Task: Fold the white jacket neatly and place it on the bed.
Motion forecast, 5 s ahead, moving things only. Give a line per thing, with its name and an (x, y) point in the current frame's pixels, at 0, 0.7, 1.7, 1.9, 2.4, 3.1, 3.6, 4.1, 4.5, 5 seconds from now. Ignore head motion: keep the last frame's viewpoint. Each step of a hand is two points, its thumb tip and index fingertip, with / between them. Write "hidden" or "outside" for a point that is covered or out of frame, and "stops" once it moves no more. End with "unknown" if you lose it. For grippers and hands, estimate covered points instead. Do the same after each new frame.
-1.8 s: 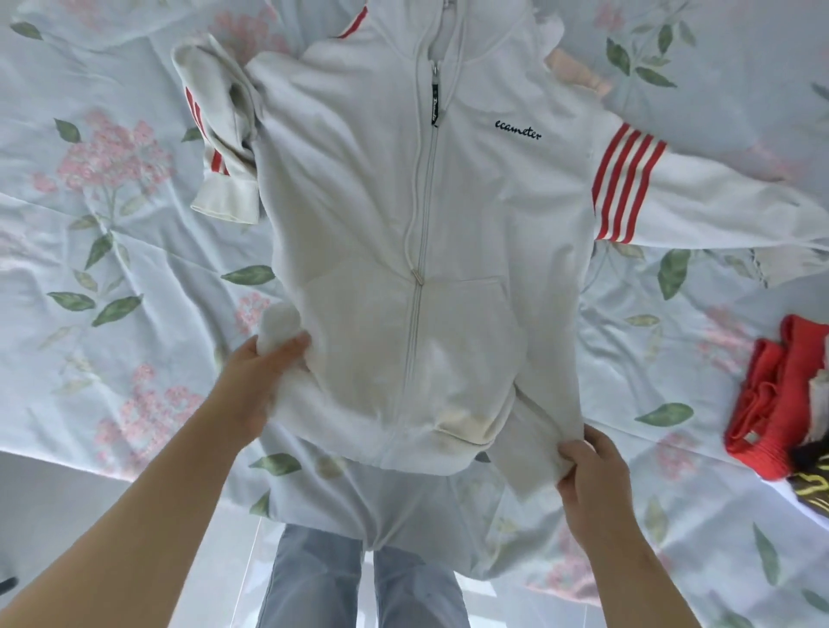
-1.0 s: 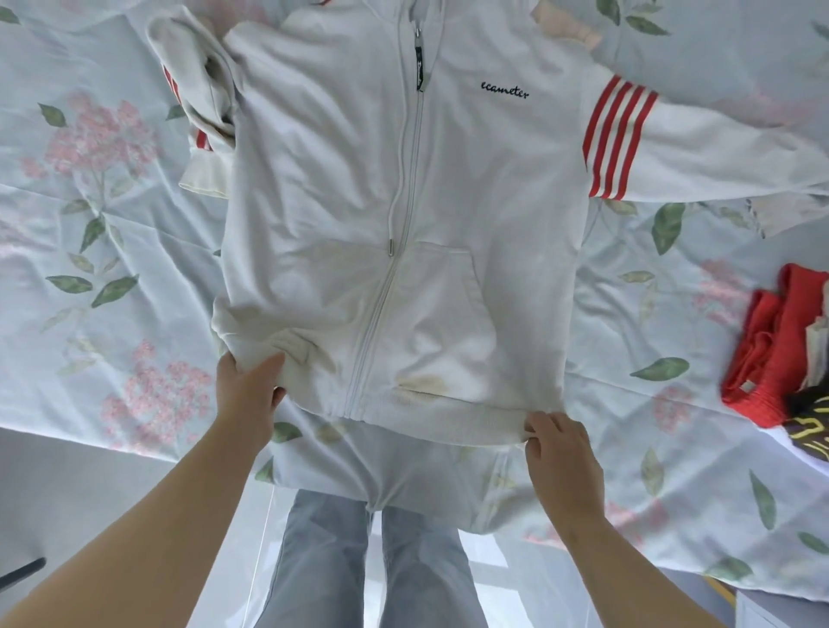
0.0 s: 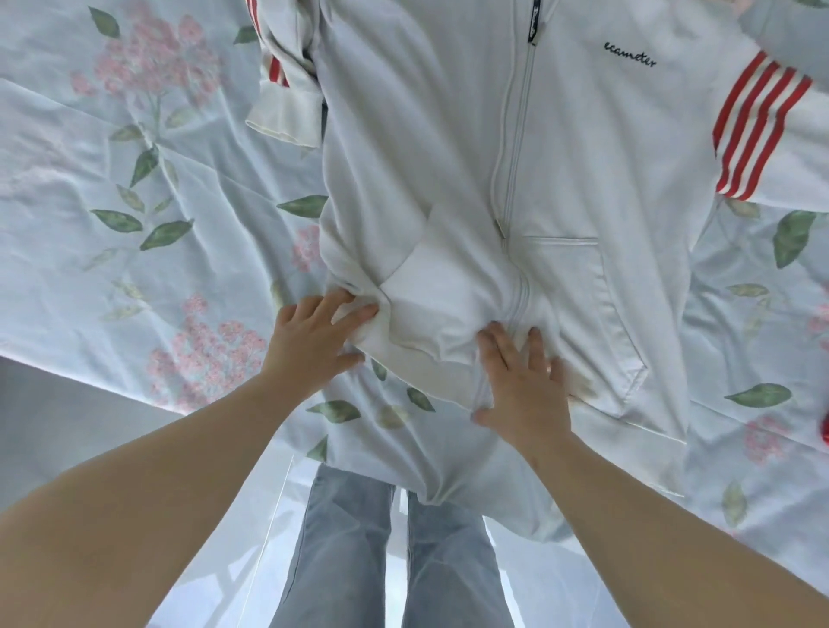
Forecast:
white zip jacket with red stripes: (505, 181) (487, 158) (499, 175) (502, 179) (505, 188) (511, 196) (507, 198) (480, 195) (467, 192) (480, 190)
left hand: (349, 371)/(363, 313) (326, 209)/(329, 224) (352, 315)/(345, 343) (396, 329)/(380, 339) (370, 340)/(338, 355) (373, 334)/(378, 344) (256, 308)/(268, 302) (244, 338)/(220, 328) (219, 336)/(205, 328) (259, 286)/(241, 277)
right hand: (473, 401)/(485, 324) (525, 287)/(529, 292) (568, 396)/(559, 414) (561, 390)/(564, 405) (584, 416)/(587, 402) (656, 502)/(658, 493) (472, 409)/(487, 379) (440, 387)/(463, 356) (414, 364)/(431, 332) (424, 325)/(434, 275)

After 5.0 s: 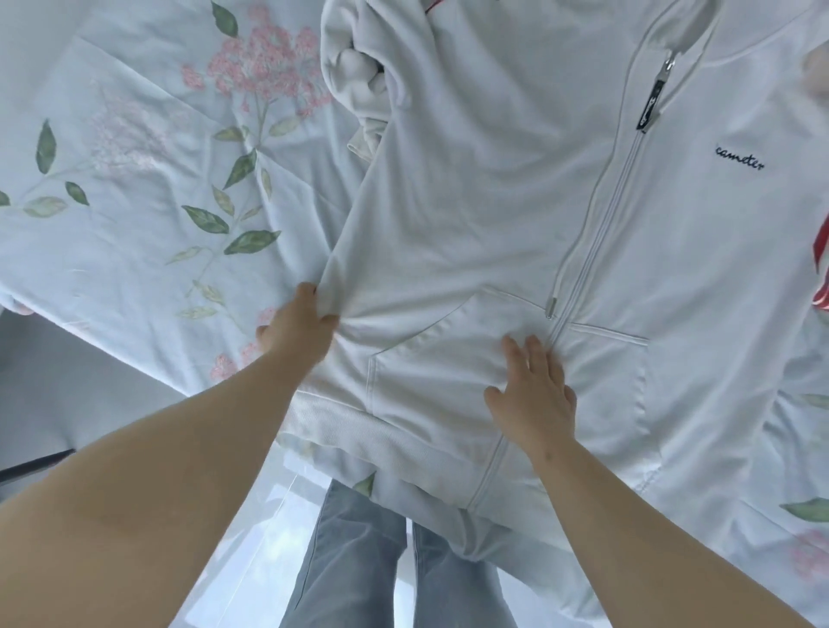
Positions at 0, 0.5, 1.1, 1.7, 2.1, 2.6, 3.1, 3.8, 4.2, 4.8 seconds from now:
white zip jacket with red stripes: (576, 259) (579, 244) (556, 149) (560, 177) (550, 158) (487, 122) (473, 98) (483, 108) (482, 95) (498, 82)
left hand: (334, 310)/(315, 296) (361, 144)/(358, 178) outside outside/(191, 76) outside/(135, 32) outside/(25, 25) (66, 11)/(62, 28) (90, 18)/(56, 33) (49, 9)/(47, 5) outside
right hand: (493, 380)/(509, 329) (472, 181)/(485, 133) (443, 196)/(465, 140) (441, 194)/(465, 139) (443, 194)/(470, 143) (345, 150)/(343, 92) (347, 154)/(345, 94) (347, 156)/(347, 97) (346, 155)/(344, 95) (428, 62)/(428, 74)

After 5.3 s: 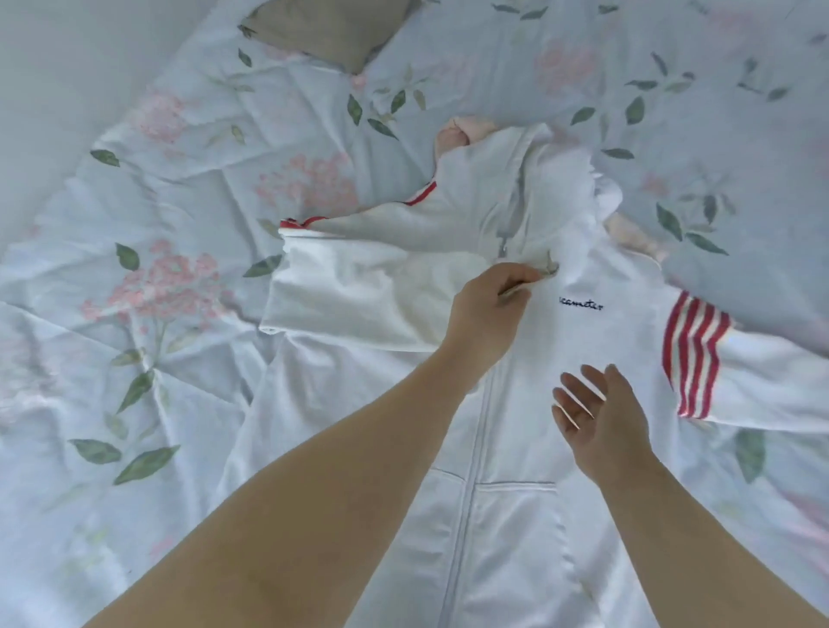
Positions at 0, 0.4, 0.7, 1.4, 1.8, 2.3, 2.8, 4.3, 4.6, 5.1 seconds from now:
white zip jacket with red stripes: (486, 414) (500, 422) (483, 417) (494, 412) (540, 410) (503, 409) (499, 411) (488, 403) (486, 400) (486, 384)
left hand: (517, 296)/(538, 277) (513, 370)/(508, 362) (452, 336)/(433, 347) (610, 390)/(611, 353) (595, 300)/(595, 302) (516, 298)/(447, 275) (443, 287)/(406, 289) (396, 297)/(384, 247) (442, 312)/(436, 283) (463, 277)/(452, 243)
right hand: (600, 365)/(573, 367) (641, 384)/(624, 392) (562, 356)/(582, 362) (750, 404)/(742, 409) (793, 338)/outside (628, 405)/(626, 391) (651, 338)/(648, 319) (571, 361)/(577, 325) (546, 325)/(550, 327) (520, 172)/(539, 167)

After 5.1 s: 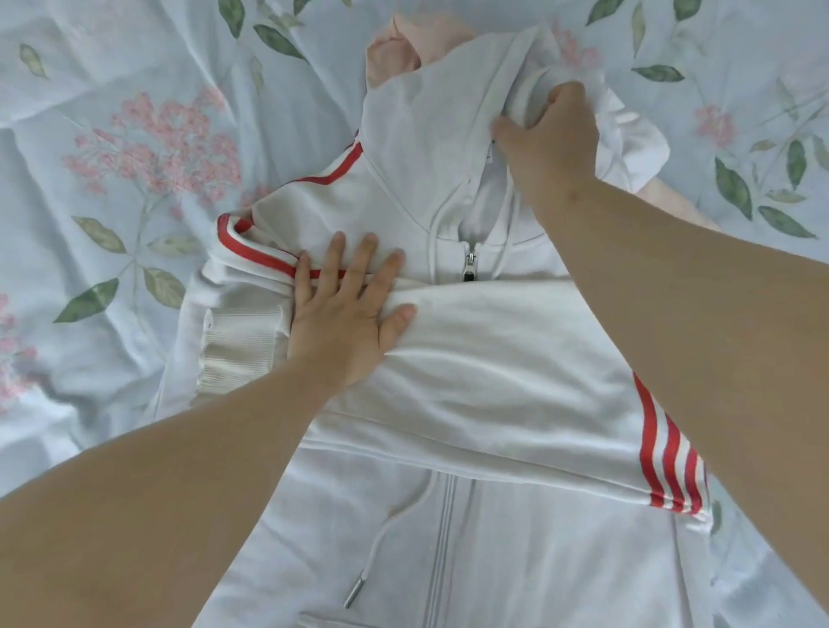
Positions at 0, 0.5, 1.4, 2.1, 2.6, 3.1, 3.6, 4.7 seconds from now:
white zip jacket with red stripes: (447, 473) (447, 491) (444, 488) (442, 570) (440, 608) (425, 584) stops
left hand: (410, 301)/(395, 241) (390, 295)/(396, 247) (490, 204)/(456, 135) (278, 350)/(346, 393) (357, 404)/(364, 390) (371, 480)/(357, 485) (330, 471)/(318, 459) (366, 491)/(362, 454)
right hand: (502, 117)/(534, 104) (516, 316)/(480, 291) (536, 177)/(601, 185) (599, 479)/(580, 497) (556, 437)/(560, 438) (560, 516)/(559, 513) (539, 551)/(540, 557) (494, 562)/(498, 553)

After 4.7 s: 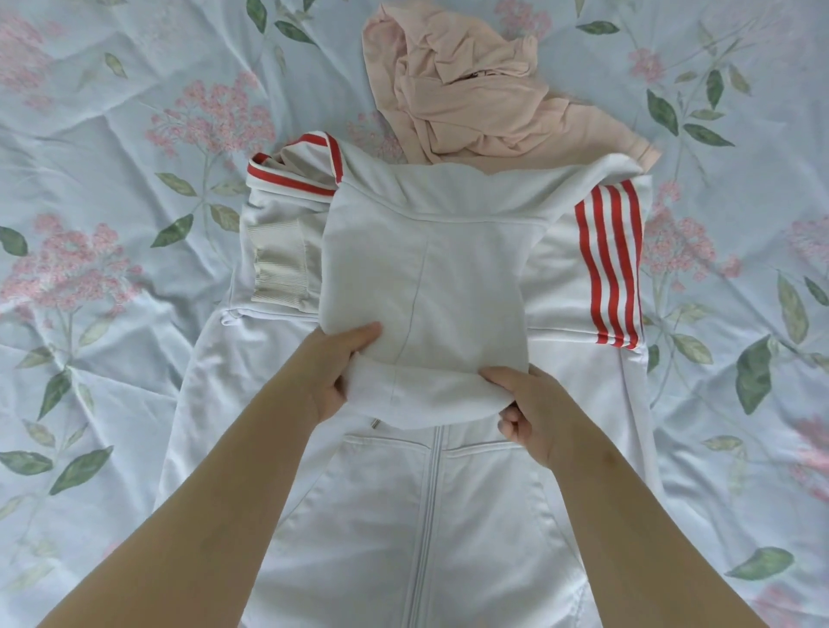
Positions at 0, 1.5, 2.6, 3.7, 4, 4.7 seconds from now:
white zip jacket with red stripes: (430, 395) (425, 420) (420, 388) (425, 279) (422, 329) (438, 401)
left hand: (385, 329)/(381, 317) outside/(357, 616) (356, 560)/(338, 500) (339, 375)/(387, 330) (349, 406)/(402, 369) (447, 315)/(445, 266)
right hand: (479, 376)/(482, 369) outside/(492, 606) (526, 526)/(556, 515) (553, 382)/(521, 337) (545, 450)/(505, 417) (639, 376)/(650, 380)

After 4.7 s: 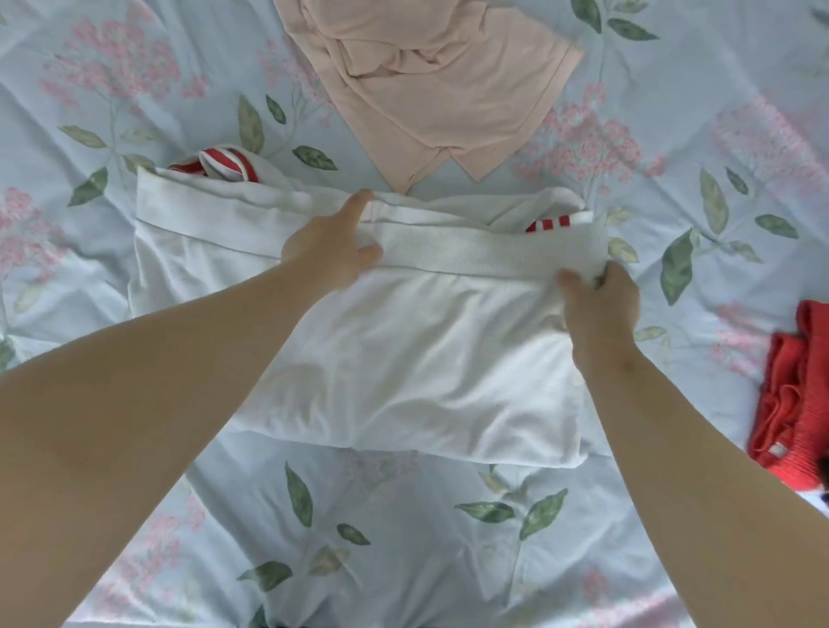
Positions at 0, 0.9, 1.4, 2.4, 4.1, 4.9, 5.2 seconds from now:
white zip jacket with red stripes: (376, 324) (366, 308) (347, 311) (336, 295) (360, 300) (362, 363) (452, 318)
left hand: (376, 240)/(370, 192) (185, 253)/(150, 219) (142, 213)/(129, 208) (125, 319)/(103, 297) (381, 266)/(383, 216) (336, 223)/(351, 220) (252, 113)/(286, 87)
right hand: (561, 276)/(571, 278) (360, 261)/(359, 216) (333, 224)/(341, 200) (349, 297)/(357, 255) (385, 381)/(389, 429) (482, 417)/(491, 372) (672, 317)/(679, 238)

